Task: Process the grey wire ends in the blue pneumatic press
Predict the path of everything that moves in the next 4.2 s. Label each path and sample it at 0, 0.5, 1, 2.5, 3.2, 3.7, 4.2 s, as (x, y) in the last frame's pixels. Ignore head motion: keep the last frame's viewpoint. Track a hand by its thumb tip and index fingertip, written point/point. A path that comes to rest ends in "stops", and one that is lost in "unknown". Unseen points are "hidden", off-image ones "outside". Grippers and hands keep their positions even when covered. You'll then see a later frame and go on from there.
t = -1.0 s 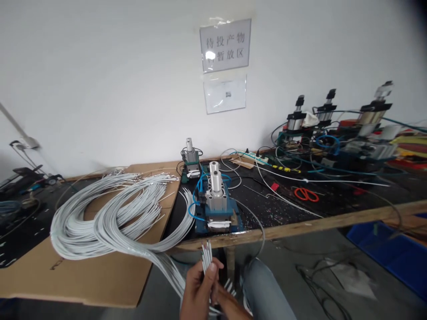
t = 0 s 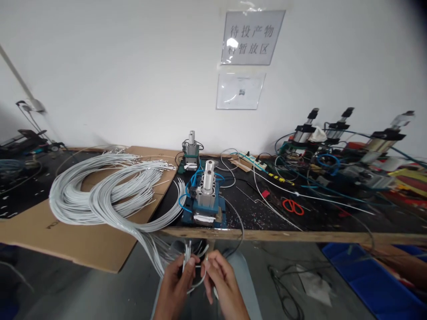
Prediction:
bundle of grey wires: (187, 258) (183, 265) (182, 258) (174, 254) (179, 253) stops
single grey wire: (204, 274) (195, 283) (198, 271) (190, 269) stops
left hand: (196, 256)/(202, 268) (195, 264)/(194, 272) (194, 262)/(194, 268) (193, 243)/(192, 255) (200, 247)/(193, 258) (194, 243)/(193, 258) (197, 244)/(194, 259)
right hand: (206, 256)/(203, 269) (194, 264)/(198, 285) (197, 262)/(197, 281) (194, 253)/(187, 271) stops

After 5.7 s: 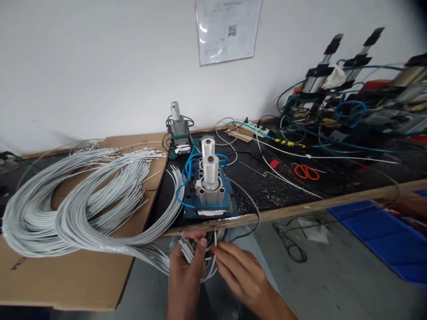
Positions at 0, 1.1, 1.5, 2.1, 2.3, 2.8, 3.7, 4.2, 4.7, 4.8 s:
bundle of grey wires: hidden (191, 257) (189, 257) (187, 259) (186, 260) (187, 260) (192, 272) (189, 273) stops
single grey wire: (215, 252) (213, 238) (212, 234) (214, 235) (213, 236) (214, 236) (212, 256) (210, 258) stops
right hand: (223, 263)/(207, 253) (219, 236)/(209, 229) (218, 230)/(208, 220) (219, 229)/(209, 218) (219, 229)/(209, 219) (219, 229)/(210, 219) (220, 285)/(203, 269) (221, 287)/(201, 272) stops

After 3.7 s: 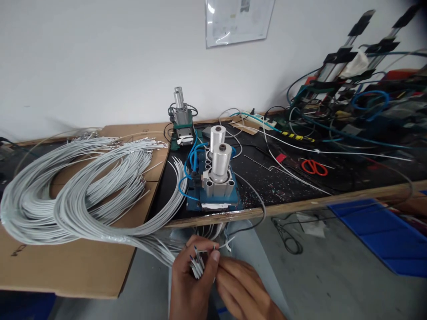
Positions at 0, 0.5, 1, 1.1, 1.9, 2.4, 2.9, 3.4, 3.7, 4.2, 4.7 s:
bundle of grey wires: (197, 266) (193, 267) (192, 268) (192, 267) (193, 266) (214, 257) (183, 260) (192, 285) (191, 283) (180, 294) (182, 293)
single grey wire: hidden hidden hidden hidden hidden hidden (235, 265) (220, 280) (218, 280) (215, 284) (212, 280)
left hand: (216, 249)/(219, 250) (214, 254)/(215, 255) (214, 253)/(212, 253) (214, 253)/(211, 254) (214, 252)/(210, 255) (225, 262)/(230, 273) (200, 256)/(212, 259) (211, 273)/(219, 287) (209, 271)/(216, 284) (207, 277)/(209, 295) (208, 272)/(209, 280)
right hand: (226, 279)/(208, 263) (226, 281)/(207, 266) (224, 283)/(206, 267) (224, 283)/(205, 269) (224, 283)/(206, 268) (237, 266)/(225, 255) (240, 259)/(231, 276) (222, 280)/(227, 300) (218, 278)/(224, 302) (215, 282)/(217, 308) (211, 280)/(208, 302)

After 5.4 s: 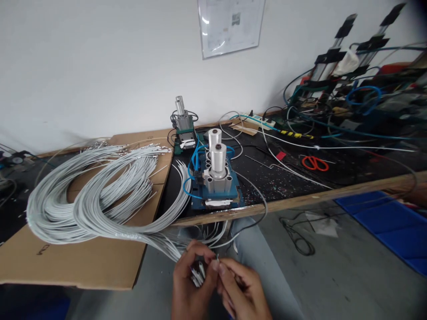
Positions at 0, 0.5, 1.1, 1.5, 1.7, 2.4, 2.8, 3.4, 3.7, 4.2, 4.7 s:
bundle of grey wires: (197, 275) (201, 245) (192, 240) (192, 240) (192, 239) (195, 242) (194, 243) (205, 249) (201, 254) (199, 258) (196, 257)
single grey wire: (218, 264) (220, 253) (222, 226) (223, 223) (223, 222) (223, 221) (222, 221) (221, 242) (221, 247) (219, 251) (217, 255)
left hand: (214, 255)/(215, 265) (219, 236)/(217, 248) (210, 225)/(206, 234) (210, 223)/(207, 233) (210, 224)/(207, 233) (212, 225)/(209, 234) (211, 227)/(209, 239) (220, 235)/(219, 235) (222, 240)/(222, 246) (220, 245)/(220, 251) (217, 244)/(215, 254)
right hand: (216, 262)/(209, 284) (230, 264)/(214, 259) (227, 221)/(216, 211) (227, 216)/(217, 207) (227, 215)/(218, 207) (226, 215)/(218, 207) (226, 215)/(218, 208) (229, 256)/(213, 248) (227, 263)/(209, 253) (226, 268)/(209, 257) (224, 273)/(208, 261)

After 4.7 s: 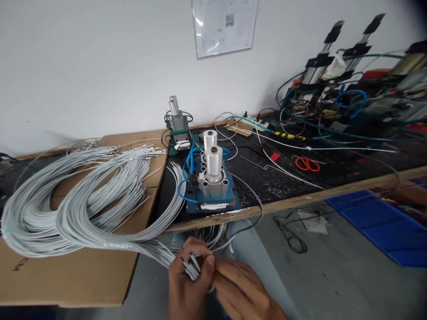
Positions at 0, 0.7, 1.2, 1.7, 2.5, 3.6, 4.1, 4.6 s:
bundle of grey wires: (191, 267) (183, 261) (210, 256) (200, 255) (206, 279) (184, 278) (188, 277) (189, 279)
single grey wire: (213, 263) (222, 273) hidden hidden hidden hidden hidden hidden
single grey wire: hidden hidden hidden (226, 272) (223, 269) (211, 295) stops
left hand: (213, 252)/(212, 262) (205, 252)/(201, 257) (218, 260)/(224, 266) (212, 256)/(216, 264) (212, 274)/(220, 285) (209, 263)/(207, 278) (212, 260)/(209, 272) (211, 258)/(208, 275)
right hand: (222, 283)/(204, 270) (232, 290)/(211, 286) (249, 273)/(236, 264) (227, 264)/(222, 282) (228, 276)/(228, 292) (211, 272)/(199, 292) (212, 269)/(202, 288) (213, 269)/(201, 284)

